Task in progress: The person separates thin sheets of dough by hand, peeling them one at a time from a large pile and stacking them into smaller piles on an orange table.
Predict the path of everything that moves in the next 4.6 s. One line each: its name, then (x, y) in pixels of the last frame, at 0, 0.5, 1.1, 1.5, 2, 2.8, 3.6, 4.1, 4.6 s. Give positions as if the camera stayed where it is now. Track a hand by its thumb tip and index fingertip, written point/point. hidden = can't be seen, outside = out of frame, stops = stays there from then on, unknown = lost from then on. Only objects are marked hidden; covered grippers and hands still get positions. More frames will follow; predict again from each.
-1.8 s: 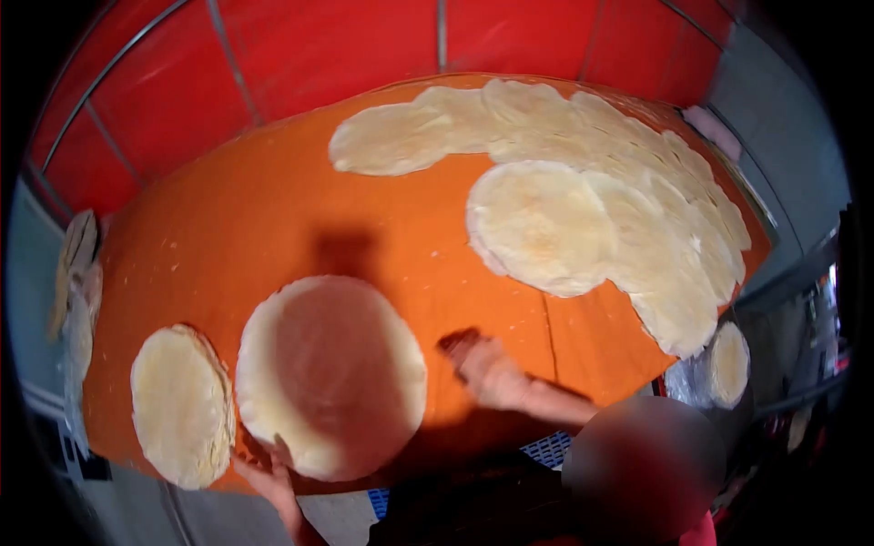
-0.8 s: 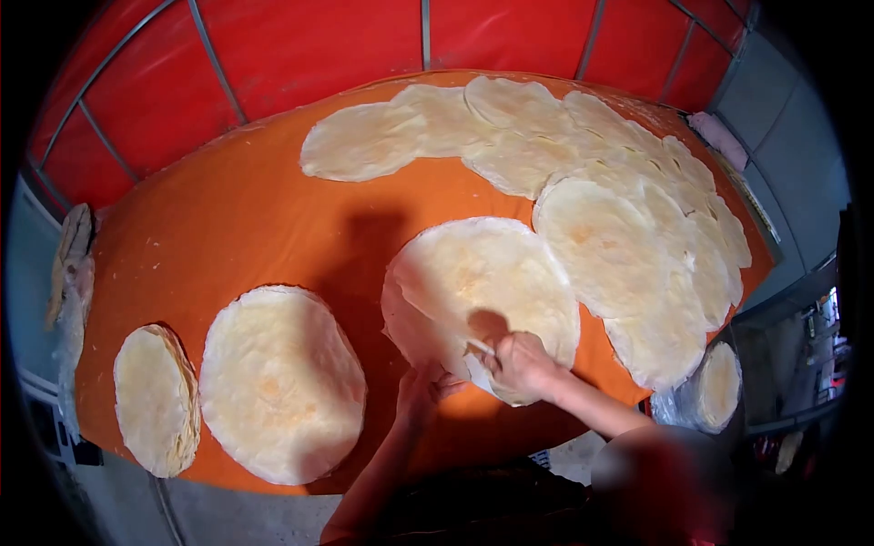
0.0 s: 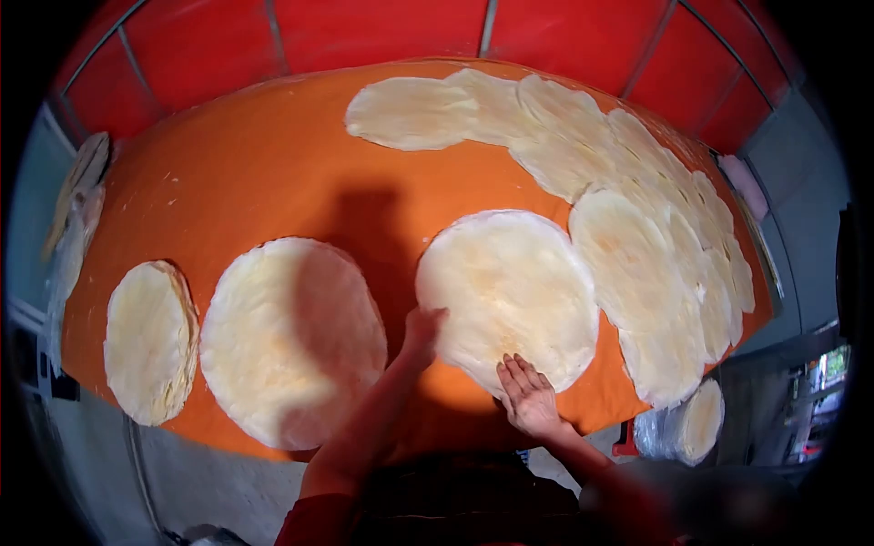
round dough sheet with orange spot: (508, 300) (284, 325) (294, 338) stops
round pale dough sheet: (624, 257) (624, 257) (624, 257) (624, 257) (610, 295) (589, 310) (545, 309) (539, 318) (478, 326)
left hand: (446, 304)/(448, 301) (203, 370)/(195, 348) (317, 320)/(301, 281) (322, 320)/(303, 283) (570, 340)/(564, 320) (557, 352)/(565, 340) (482, 335)/(493, 327) (478, 336)/(485, 335) (547, 370)/(550, 328)
right hand: (509, 396)/(510, 364) (360, 377)/(340, 357) (359, 390)/(340, 372) (567, 314)/(574, 291) (596, 356)/(592, 356) (577, 353)/(574, 347) (567, 350)/(557, 343) (522, 400)/(521, 375) (617, 300)/(619, 290)

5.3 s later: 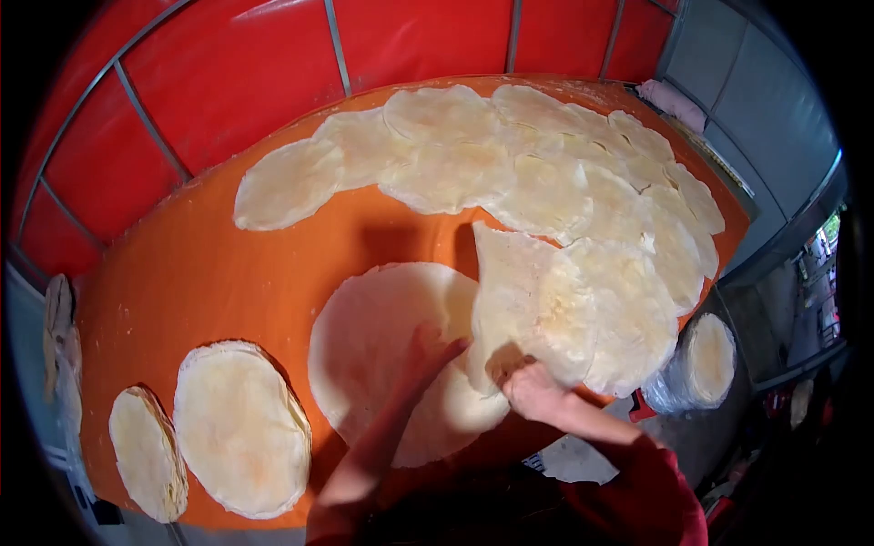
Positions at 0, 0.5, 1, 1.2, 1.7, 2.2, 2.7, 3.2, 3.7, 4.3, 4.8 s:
round pale dough sheet: (535, 307) (476, 306) (409, 364) (416, 362) (416, 362) (416, 362) (416, 362) (416, 362) (416, 362) hidden hidden
thin pale dough sheet: (623, 317) (623, 317) (623, 317) (623, 317) (583, 355) (565, 364) (565, 359) (727, 304) (562, 360) (407, 357) (382, 371)
dough sheet with browned specks: hidden hidden hidden hidden hidden hidden (507, 391) (552, 364) (555, 364) (411, 360) hidden
left hand: (458, 340)/(438, 327) (399, 308)/(392, 306) (339, 407)/(324, 402) (340, 411)/(314, 396) (495, 390)/(484, 366) (494, 379)/(491, 371) (492, 355)/(495, 356) (478, 362)/(482, 366) (492, 351)/(500, 352) (338, 403)/(330, 387) (334, 424)/(339, 405)
right hand: (514, 388)/(504, 375) (548, 395)/(542, 367) (476, 431)/(459, 412) (534, 408)/(528, 370) (558, 406)/(545, 398) (518, 377)/(522, 369) (555, 358)/(554, 368) (720, 301)/(717, 282) (505, 415)/(514, 386) (478, 415)/(464, 394) (471, 436)/(458, 408)

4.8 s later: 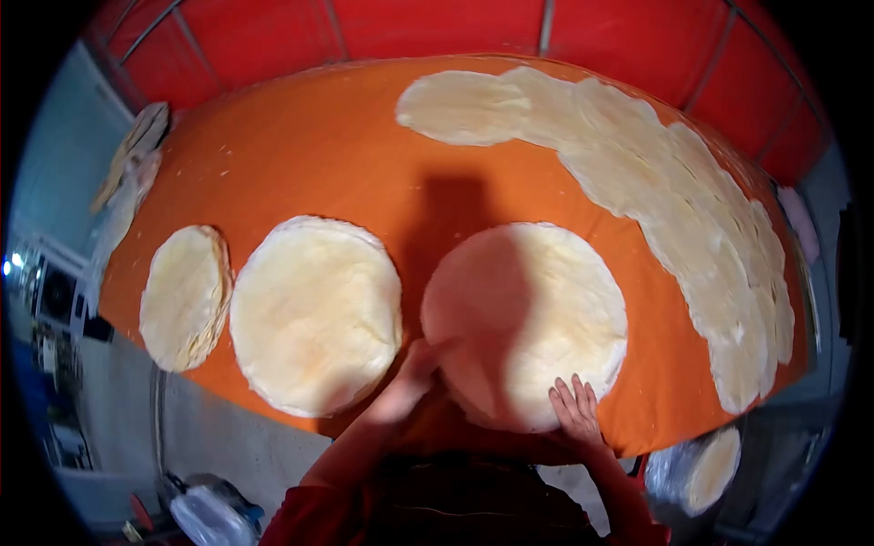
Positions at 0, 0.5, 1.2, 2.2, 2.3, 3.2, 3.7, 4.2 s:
wide stack of dough sheets: (315, 315) (315, 315) (303, 317) (158, 244) (143, 252) (178, 294) (188, 297) (181, 295)
thin pale dough sheet: (524, 326) (286, 250) (289, 318) (143, 249) (130, 256) (177, 292) (191, 297) (177, 293)
left hand: (449, 357)/(458, 339) (217, 282)/(218, 252) (251, 371)/(255, 363) (108, 253)/(114, 235) (100, 266)/(105, 250) (138, 328)/(142, 321) (154, 333)/(156, 329) (207, 287)/(199, 267)
right hand: (549, 423)/(555, 392) (439, 293)/(421, 272) (391, 346)/(351, 330) (216, 271)/(197, 261) (196, 262)/(178, 254) (192, 233)/(214, 227) (204, 244)/(218, 233) (341, 230)/(338, 220)

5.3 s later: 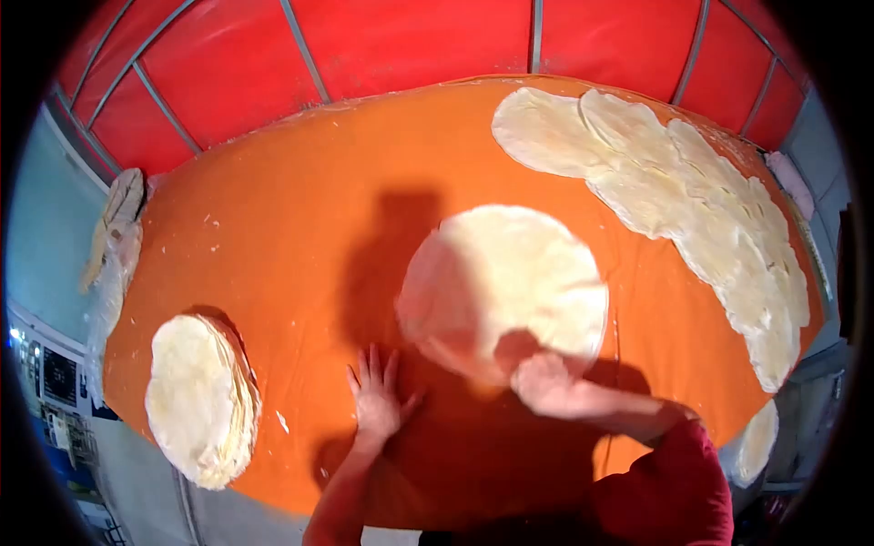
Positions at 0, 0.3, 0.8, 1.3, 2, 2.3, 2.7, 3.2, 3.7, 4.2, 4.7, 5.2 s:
thin round dough sheet: (503, 293) (499, 361) (506, 376) (503, 370) (652, 160) (533, 287) (524, 45) (503, 348) (509, 363) (458, 375) stops
dough sheet with browned specks: (503, 298) (500, 360) (506, 375) (504, 370) (506, 363) (502, 386) (506, 369) (492, 392) (510, 370) (464, 378) (477, 375) (477, 375)
round dough sheet with brown spot: (639, 195) (639, 195) (639, 195) (639, 195) (639, 195) (639, 195) (639, 195) (639, 195) (639, 195) (639, 195) (649, 184) (678, 360)
left hand: (421, 392)/(390, 353) (461, 433)/(450, 396) (455, 442)/(465, 408) (459, 437)/(469, 428) (460, 434)/(466, 425) (470, 449)/(471, 434) (470, 448)/(472, 435) (450, 443)/(460, 431) (459, 438)/(461, 427) (395, 423)/(381, 415) (539, 437)/(504, 400) (619, 390)/(620, 381)
right hand: (520, 380)/(532, 386) (495, 464)/(501, 427) (491, 458)/(503, 409) (476, 450)/(478, 425) (677, 81)/(680, 88) (553, 329)/(539, 332) (627, 115)/(605, 104) (510, 421)/(498, 406) (520, 465)/(509, 445) (616, 326)/(615, 315) (651, 221)/(648, 222) (671, 415)/(657, 378)

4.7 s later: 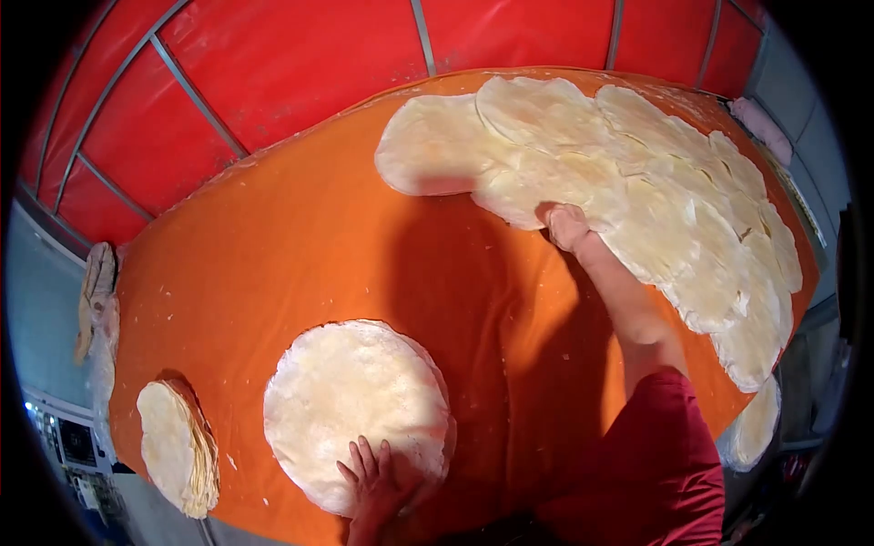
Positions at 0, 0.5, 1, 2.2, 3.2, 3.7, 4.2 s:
round dough sheet with brown spot: (544, 183) (565, 415) (557, 418) (536, 424) (358, 414) stops
round pale dough sheet: (437, 145) (437, 145) (437, 145) (437, 145) (437, 145) (447, 152) (505, 257)
left hand: (419, 481)/(380, 446) (482, 449)/(489, 436) (461, 453)/(469, 449) (451, 432)/(452, 424) (385, 448)/(367, 412) (398, 446)/(365, 408) (403, 422)/(404, 399)
right hand: (551, 229)/(549, 229) (550, 479)/(533, 436) (637, 374)/(632, 364) (511, 512)/(531, 489) (418, 495)/(406, 481) (483, 199)/(481, 188) (528, 334)/(540, 331)

